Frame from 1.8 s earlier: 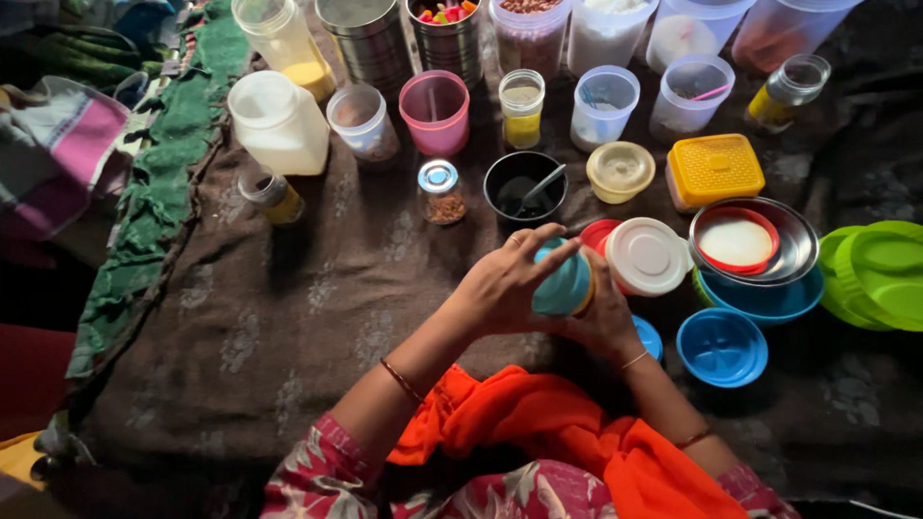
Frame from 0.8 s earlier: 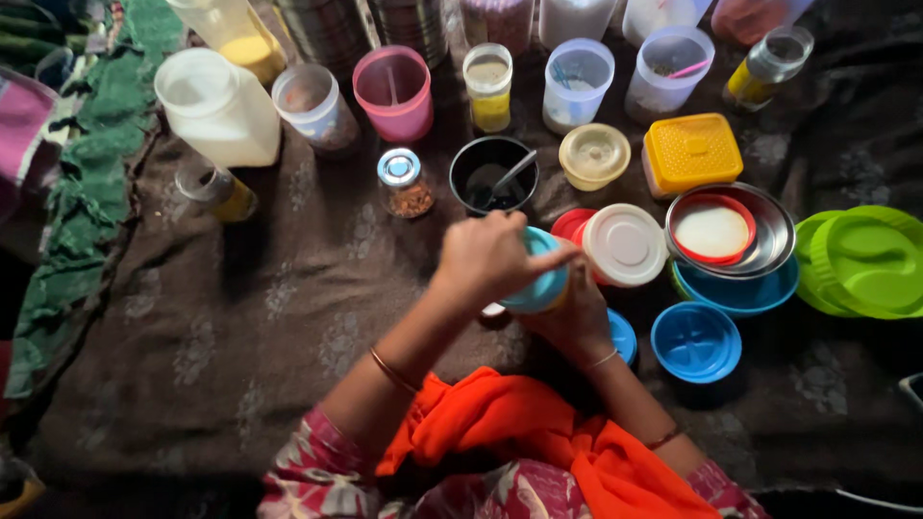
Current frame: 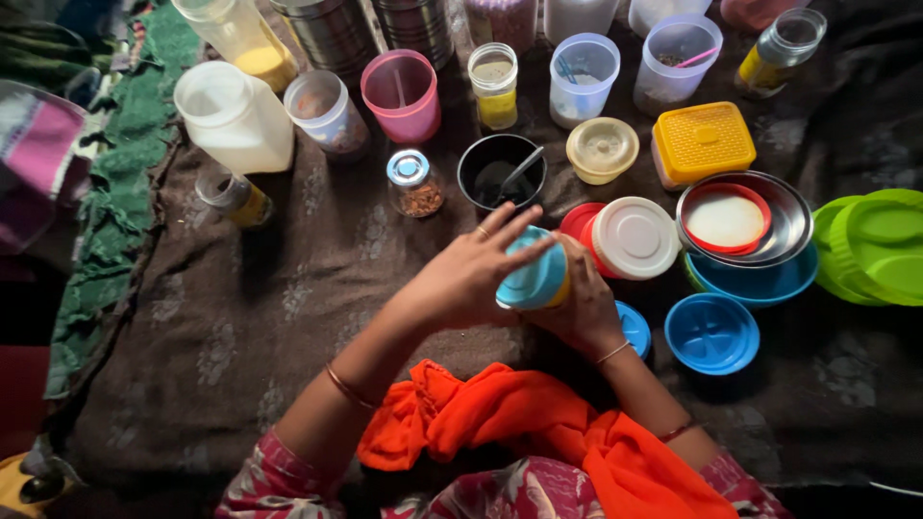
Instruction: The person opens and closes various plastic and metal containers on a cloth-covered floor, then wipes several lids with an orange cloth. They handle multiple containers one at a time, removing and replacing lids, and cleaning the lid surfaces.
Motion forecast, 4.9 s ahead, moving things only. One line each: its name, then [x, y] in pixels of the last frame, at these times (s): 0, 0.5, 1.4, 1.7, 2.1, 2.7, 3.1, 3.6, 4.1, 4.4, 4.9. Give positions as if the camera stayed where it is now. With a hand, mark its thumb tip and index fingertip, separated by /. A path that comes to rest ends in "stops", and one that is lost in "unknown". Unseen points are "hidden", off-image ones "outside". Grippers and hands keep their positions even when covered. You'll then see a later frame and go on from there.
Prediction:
round yellow spice container: [552, 278] [549, 277] [535, 263] [534, 268] [524, 278] [398, 231] [305, 195] [300, 206] stops
teal round lid: [531, 268] [535, 267] [462, 269] [435, 285] [375, 322] stops
small glass jar of brown spice: [417, 192] [417, 192] [417, 192] [417, 192] [417, 192] [417, 192] [417, 192] [417, 192] [415, 199] [411, 212] [530, 290]
small shiny metal jar lid: [408, 167] [408, 167] [408, 167] [408, 167] [408, 167] [408, 167] [408, 167] [408, 167] [404, 190] [398, 210] [501, 283]
left hand: [511, 322]/[555, 235] [528, 330]/[551, 210] [441, 250]/[458, 235] [412, 260]/[424, 261] [511, 317]/[486, 234] [438, 262]/[369, 194] [337, 201]/[256, 178] [390, 186]/[335, 141] [431, 213]/[395, 170] [418, 231]/[391, 189] [513, 312]/[514, 250]
right hand: [518, 308]/[560, 234] [517, 306]/[557, 235] [518, 305]/[564, 233] [518, 309]/[562, 238] [520, 313]/[561, 244] [515, 315]/[553, 235] [518, 312]/[550, 237] [519, 311]/[547, 239] [517, 309]/[542, 244] [519, 306]/[539, 248] [515, 315]/[555, 236]

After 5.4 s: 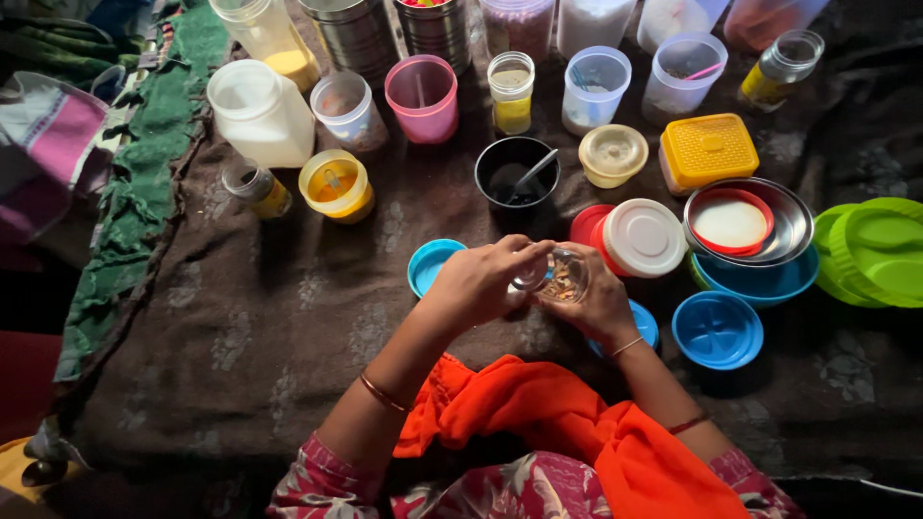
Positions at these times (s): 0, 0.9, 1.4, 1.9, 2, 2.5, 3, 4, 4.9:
small glass jar of brown spice: [560, 277] [562, 279] [560, 272] [555, 276] [557, 276] [552, 272] [553, 270] [491, 224] [426, 179]
small shiny metal jar lid: [529, 271] [547, 259] [524, 267] [520, 274] [520, 274] [454, 260] [455, 279] hidden [452, 287]
left hand: [533, 299]/[552, 243] [552, 271]/[533, 250] [544, 288]/[536, 219] [532, 305]/[533, 241] [531, 303]/[534, 244] [469, 275]/[454, 230] [479, 267]/[447, 234] [510, 250]/[463, 182] [454, 200]/[393, 138]
right hand: [537, 300]/[565, 246] [542, 303]/[565, 249] [545, 296]/[571, 244] [541, 298]/[567, 245] [542, 296]/[567, 245] [541, 296]/[568, 245] [544, 296]/[570, 244] [546, 290]/[575, 230] [554, 276]/[564, 237]

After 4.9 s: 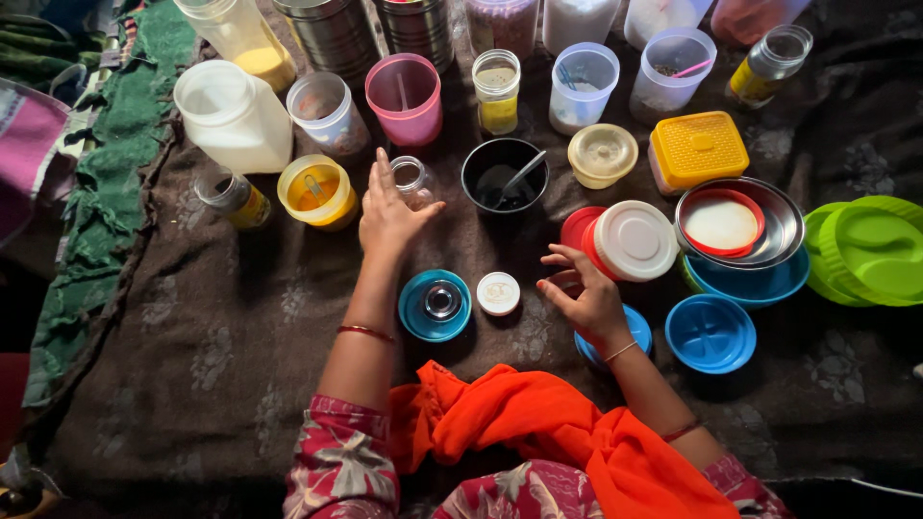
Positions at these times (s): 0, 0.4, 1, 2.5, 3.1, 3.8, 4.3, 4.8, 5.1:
small pale yellow tub: [601, 160] [601, 160] [599, 157] [532, 286] [532, 290] [540, 289] stops
translucent beige round lid: [603, 150] [603, 150] [601, 148] [530, 277] [530, 284] [532, 282] [534, 283] [521, 286] [518, 282]
large white round lid: [636, 239] [640, 234] [592, 272] stops
left hand: [440, 208]/[376, 147] [491, 226]/[455, 176] [550, 293]/[543, 263] [550, 308]/[507, 253] [552, 313]/[509, 252] [547, 302]/[510, 258] [547, 297]/[529, 263] [532, 279]/[528, 266] [514, 272]/[513, 252]
right hand: [544, 285]/[553, 245] [589, 247]/[592, 221] [594, 184]/[608, 176] [525, 311]/[565, 233] [524, 312]/[569, 237] [525, 313]/[560, 240] [526, 306]/[561, 240] [527, 309]/[566, 236] [521, 314]/[548, 244]

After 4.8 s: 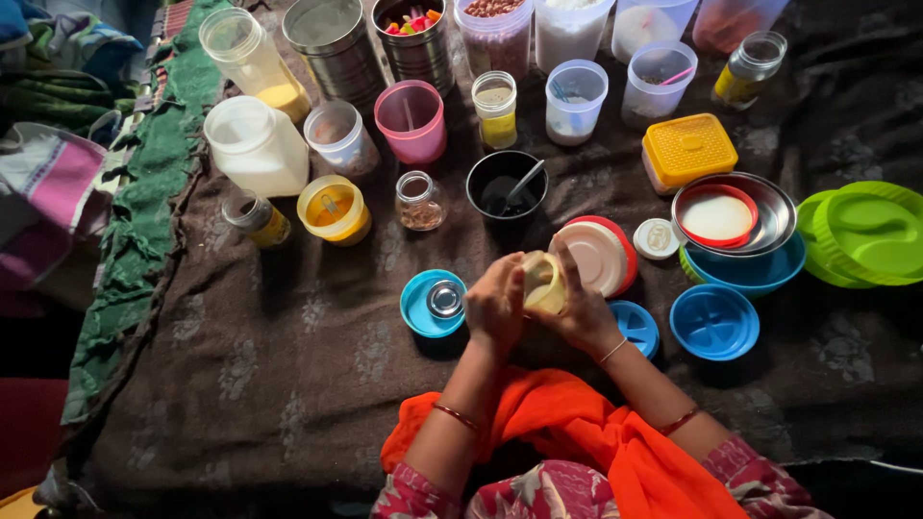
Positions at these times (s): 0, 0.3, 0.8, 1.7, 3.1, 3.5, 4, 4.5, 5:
small pale yellow tub: [544, 285] [541, 283] [535, 274] [591, 166] stops
translucent beige round lid: [524, 281] [518, 278] [496, 276] [507, 281] [508, 272] [497, 250] stops
clear square box of orange spice: [687, 164] [687, 164] [687, 164] [687, 164] [694, 125] [574, 254] [533, 292] [530, 293] [540, 292]
yellow square lid: [691, 148] [691, 148] [691, 148] [691, 148] [697, 114] [573, 243] [530, 284] stops
left hand: [534, 277]/[530, 266] [516, 269]/[515, 253] [475, 269]/[468, 251] [492, 272]/[487, 254] [509, 278]/[509, 264] [528, 292]/[493, 256] [561, 330]/[503, 259] [554, 314]/[502, 261] [562, 319]/[512, 260]
right hand: [531, 309]/[565, 237] [526, 313]/[547, 243] [527, 308]/[560, 248] [588, 191]/[612, 153] [664, 167]/[758, 92] [572, 302]/[623, 205] [533, 335]/[579, 258] [531, 335]/[573, 257] [535, 331]/[584, 257]

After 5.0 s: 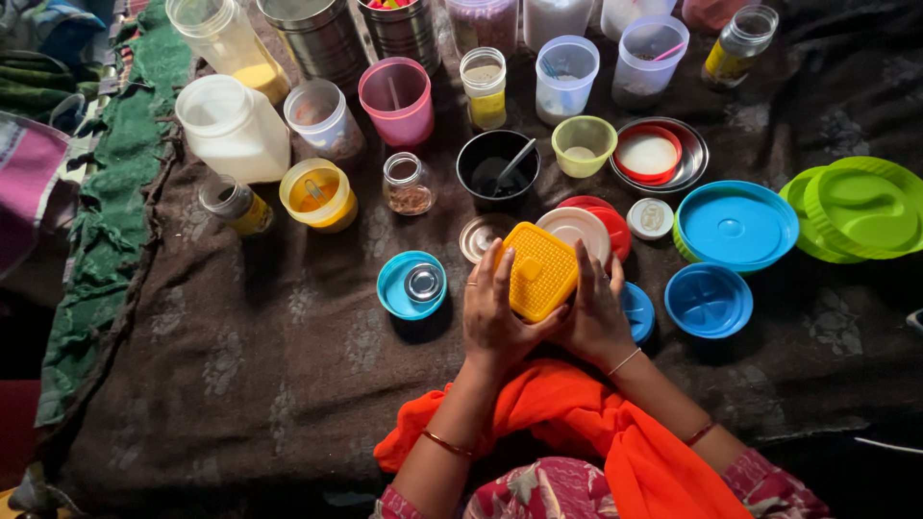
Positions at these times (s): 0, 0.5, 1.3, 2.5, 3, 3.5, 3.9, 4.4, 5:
clear square box of orange spice: [538, 280] [543, 281] [549, 274] [738, 118] [728, 120] [682, 129] [665, 123] [665, 125] [664, 134]
yellow square lid: [534, 271] [537, 272] [471, 253] [458, 231] stops
steel lid with red and white lids nested inside: [658, 156] [658, 156] [658, 156] [660, 139] [658, 150] [645, 179] [650, 166] [616, 187] [581, 230]
left hand: [561, 307]/[509, 248] [559, 303]/[522, 256] [509, 278]/[448, 244] [660, 190]/[656, 189] [650, 198]/[648, 195] [603, 247]/[615, 217] [595, 233]/[615, 208] [569, 251]/[586, 228] [543, 291]/[557, 271]
right hand: [534, 319]/[582, 243] [534, 327]/[591, 241] [538, 322]/[602, 233] [700, 147]/[784, 108] [700, 144]/[771, 115] [651, 158]/[708, 120] [680, 154]/[701, 123] [657, 166]/[713, 113] [626, 194]/[655, 141]

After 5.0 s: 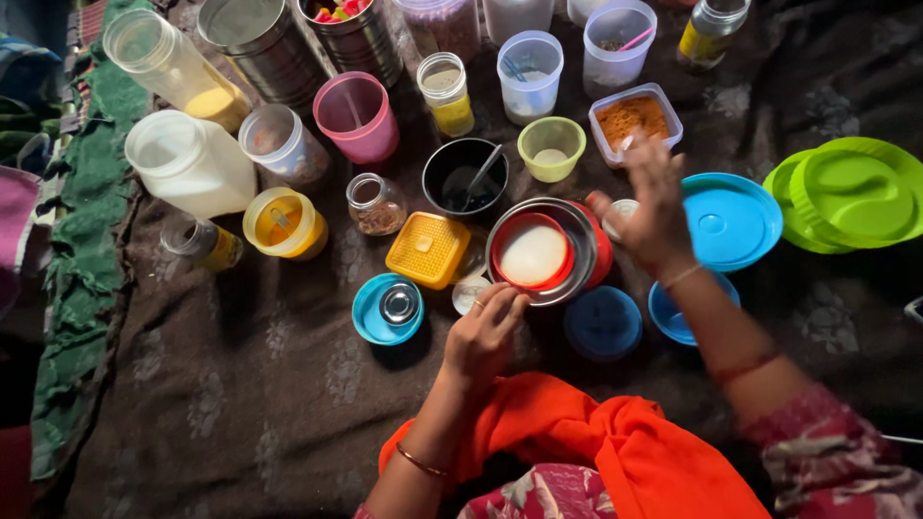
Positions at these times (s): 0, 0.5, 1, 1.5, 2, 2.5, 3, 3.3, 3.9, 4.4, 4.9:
steel lid with red and white lids nested inside: [542, 252] [507, 272] stops
small white cap: [470, 296] [470, 296] [470, 296] [470, 296] [470, 296] [455, 305] [471, 297] [538, 294] [537, 303] [537, 309] [544, 296]
orange cloth: [562, 424] [562, 424] [562, 424] [555, 421] [498, 404] [485, 405] [467, 398] [467, 409] [515, 422] [528, 434] [529, 424]
left hand: [512, 314]/[523, 294] [515, 325]/[517, 310] [478, 347]/[469, 341] [454, 438]/[458, 411] [341, 381]/[332, 364] [347, 407]/[321, 383] [290, 424]/[279, 403] [309, 420]/[316, 410] [522, 373]/[509, 343] [515, 351]/[508, 315] [528, 354]/[534, 333]
right hand: [594, 203]/[619, 146] [527, 298]/[528, 260] [530, 299]/[522, 274] [509, 310]/[499, 288] [491, 320]/[485, 299] [451, 347]/[444, 301] [466, 333]/[456, 288] [548, 302]/[488, 289] [541, 305]/[497, 308] [539, 301]/[495, 308] [563, 287]/[523, 286]

